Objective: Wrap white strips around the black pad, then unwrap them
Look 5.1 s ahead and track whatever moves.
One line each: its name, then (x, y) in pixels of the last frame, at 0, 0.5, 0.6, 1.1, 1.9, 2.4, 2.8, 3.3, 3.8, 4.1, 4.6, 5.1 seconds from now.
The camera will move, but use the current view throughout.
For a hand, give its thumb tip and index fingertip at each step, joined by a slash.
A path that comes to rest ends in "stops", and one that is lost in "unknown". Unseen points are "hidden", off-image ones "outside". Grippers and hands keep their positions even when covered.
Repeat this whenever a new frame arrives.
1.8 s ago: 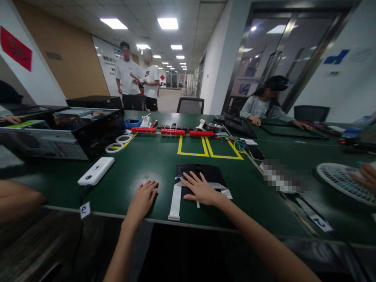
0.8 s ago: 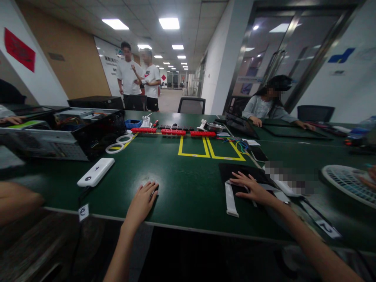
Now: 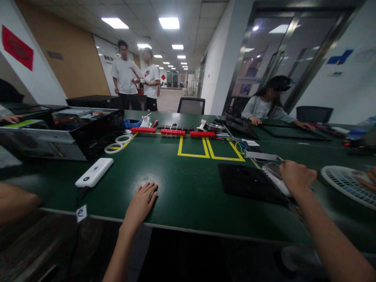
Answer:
black rectangular pad: (250, 183) (246, 183) (242, 183) (202, 187) (193, 188) stops
white flat ribbon cable: (274, 161) (278, 174) (278, 174) (278, 174) (278, 174) (278, 174) (270, 163) (195, 183) (188, 192) stops
left hand: (156, 193)/(158, 186) (156, 193)/(158, 185) (156, 193)/(158, 186) (156, 194)/(159, 186) (165, 204)/(160, 187) (164, 203)/(160, 186) (165, 203)/(160, 186) (164, 203)/(161, 186) (169, 200)/(172, 188) (188, 215)/(188, 193) (195, 216)/(189, 193) (195, 218)/(191, 197)
right hand: (282, 163)/(281, 168) (240, 180)/(238, 176) (234, 181)/(233, 176) (192, 187)/(194, 180) (260, 174)/(262, 165) (300, 196)/(294, 192) (300, 180)/(299, 173) (229, 192)/(217, 185) (212, 198)/(202, 194) (208, 198)/(199, 194) (208, 200)/(199, 197) (209, 212)/(200, 195)

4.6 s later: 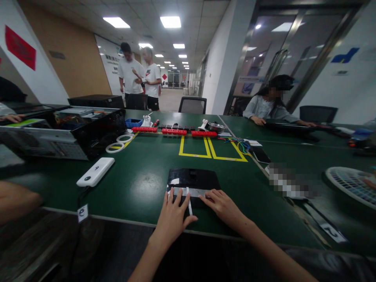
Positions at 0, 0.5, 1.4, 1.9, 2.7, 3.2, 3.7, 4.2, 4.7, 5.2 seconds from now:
black rectangular pad: (194, 188) (194, 188) (195, 188) (219, 185) (249, 185) (249, 185) (249, 185) (249, 183) (246, 186) (216, 186)
white flat ribbon cable: (188, 192) (188, 191) (188, 192) (217, 188) (247, 186) (248, 184) (276, 169) (279, 175) stops
left hand: (196, 217)/(190, 194) (197, 219)/(193, 197) (149, 193)/(151, 187) stops
right hand: (210, 201)/(200, 197) (211, 214)/(202, 196) (174, 209)/(169, 185) (208, 203)/(199, 180) (245, 197)/(237, 181) (270, 189)/(261, 186) (307, 181)/(303, 185) (247, 184)/(243, 176) (247, 178)/(243, 177) (218, 191)/(214, 177)

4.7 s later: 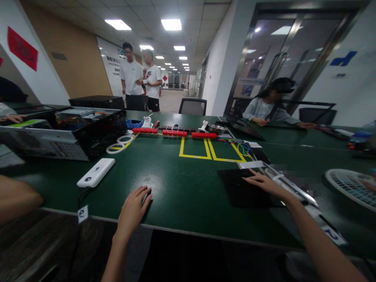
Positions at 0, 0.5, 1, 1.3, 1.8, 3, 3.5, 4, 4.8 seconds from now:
black rectangular pad: (247, 187) (216, 188) (190, 191) stops
white flat ribbon cable: (279, 175) (279, 175) (279, 175) (279, 175) (279, 175) (188, 190) (187, 192) stops
left hand: (151, 196)/(152, 189) (151, 196)/(151, 189) (172, 209)/(173, 194) (173, 208)/(173, 193) (173, 209)/(173, 193) (157, 193)/(162, 185) (195, 214)/(191, 193) (197, 222)/(190, 195) (181, 207)/(179, 185)
right hand: (247, 180)/(243, 178) (218, 192)/(214, 179) (191, 197)/(189, 181) (208, 193)/(203, 176) (300, 196)/(301, 188) (220, 196)/(213, 194) (220, 199)/(208, 197) (214, 206)/(206, 199) (212, 200)/(206, 191)

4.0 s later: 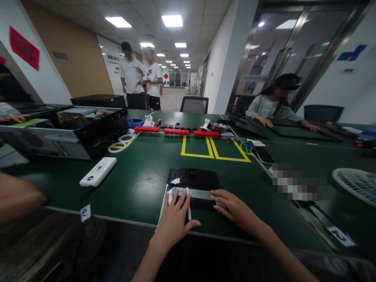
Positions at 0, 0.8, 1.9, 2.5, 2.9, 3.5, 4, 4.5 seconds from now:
black rectangular pad: (193, 188) (193, 188) (222, 186) (254, 186) (254, 185) (254, 185) (254, 185) (225, 187)
white flat ribbon cable: (188, 193) (187, 193) (219, 189) (252, 188) (250, 187) (281, 169) stops
left hand: (200, 222)/(192, 194) (183, 207)/(181, 184) (149, 194)/(149, 188) stops
right hand: (216, 206)/(209, 199) (215, 200)/(209, 191) (211, 196)/(204, 179) (250, 189)/(241, 178) (275, 197)/(264, 193) (297, 181)/(295, 182) (246, 184)/(244, 174) (216, 189)/(216, 176)

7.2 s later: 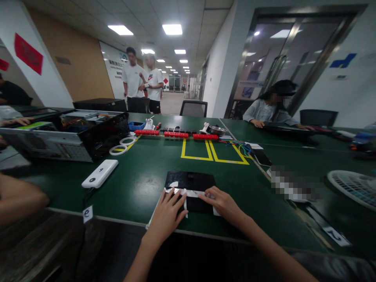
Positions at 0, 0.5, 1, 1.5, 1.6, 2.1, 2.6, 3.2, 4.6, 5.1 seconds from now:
black rectangular pad: (191, 192) (191, 192) (191, 192) (191, 192) (191, 192) (191, 191) (203, 190) (249, 187) (246, 188) (207, 192)
white flat ribbon cable: (186, 193) (187, 194) (187, 194) (186, 194) (187, 194) (186, 194) (199, 192) (244, 187) (277, 170) (277, 170)
left hand: (185, 210)/(188, 194) (192, 218)/(190, 199) (191, 222)/(190, 199) (191, 220)/(191, 204) (190, 218)/(192, 205) (163, 194)/(168, 188) (162, 195)/(166, 191) (163, 195)/(167, 191) stops
right hand: (212, 198)/(198, 196) (214, 199)/(198, 197) (214, 206)/(200, 200) (211, 219)/(202, 199) (211, 217)/(202, 199) (189, 206)/(183, 188) (204, 205)/(195, 188) (252, 196)/(242, 185) (241, 190)/(240, 181) (199, 195)/(204, 181)

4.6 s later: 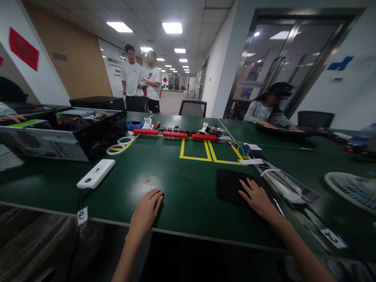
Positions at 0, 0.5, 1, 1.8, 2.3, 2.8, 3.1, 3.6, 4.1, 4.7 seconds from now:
black rectangular pad: (244, 189) (205, 194) (199, 192) (199, 193) (199, 193) (199, 193) (199, 193) (199, 192) (195, 188) (195, 187)
white flat ribbon cable: (276, 172) (276, 172) (276, 172) (273, 166) (210, 174) (196, 195) (196, 196) (195, 195) (193, 191) (192, 190)
left hand: (161, 197)/(165, 192) (163, 198)/(165, 193) (167, 206)/(170, 195) (168, 206)/(171, 197) (167, 206)/(171, 197) (167, 202)/(172, 194) (188, 215)/(194, 200) (186, 208)/(193, 199) (184, 202)/(191, 194) (194, 209)/(196, 195)
right hand: (240, 191)/(239, 182) (197, 197)/(202, 182) (214, 182)/(210, 174) (292, 185)/(285, 171) (247, 193)/(234, 180) (228, 207)/(210, 200) (226, 208)/(208, 202) (217, 216)/(206, 200) (214, 207)/(202, 194) (213, 207)/(201, 194)

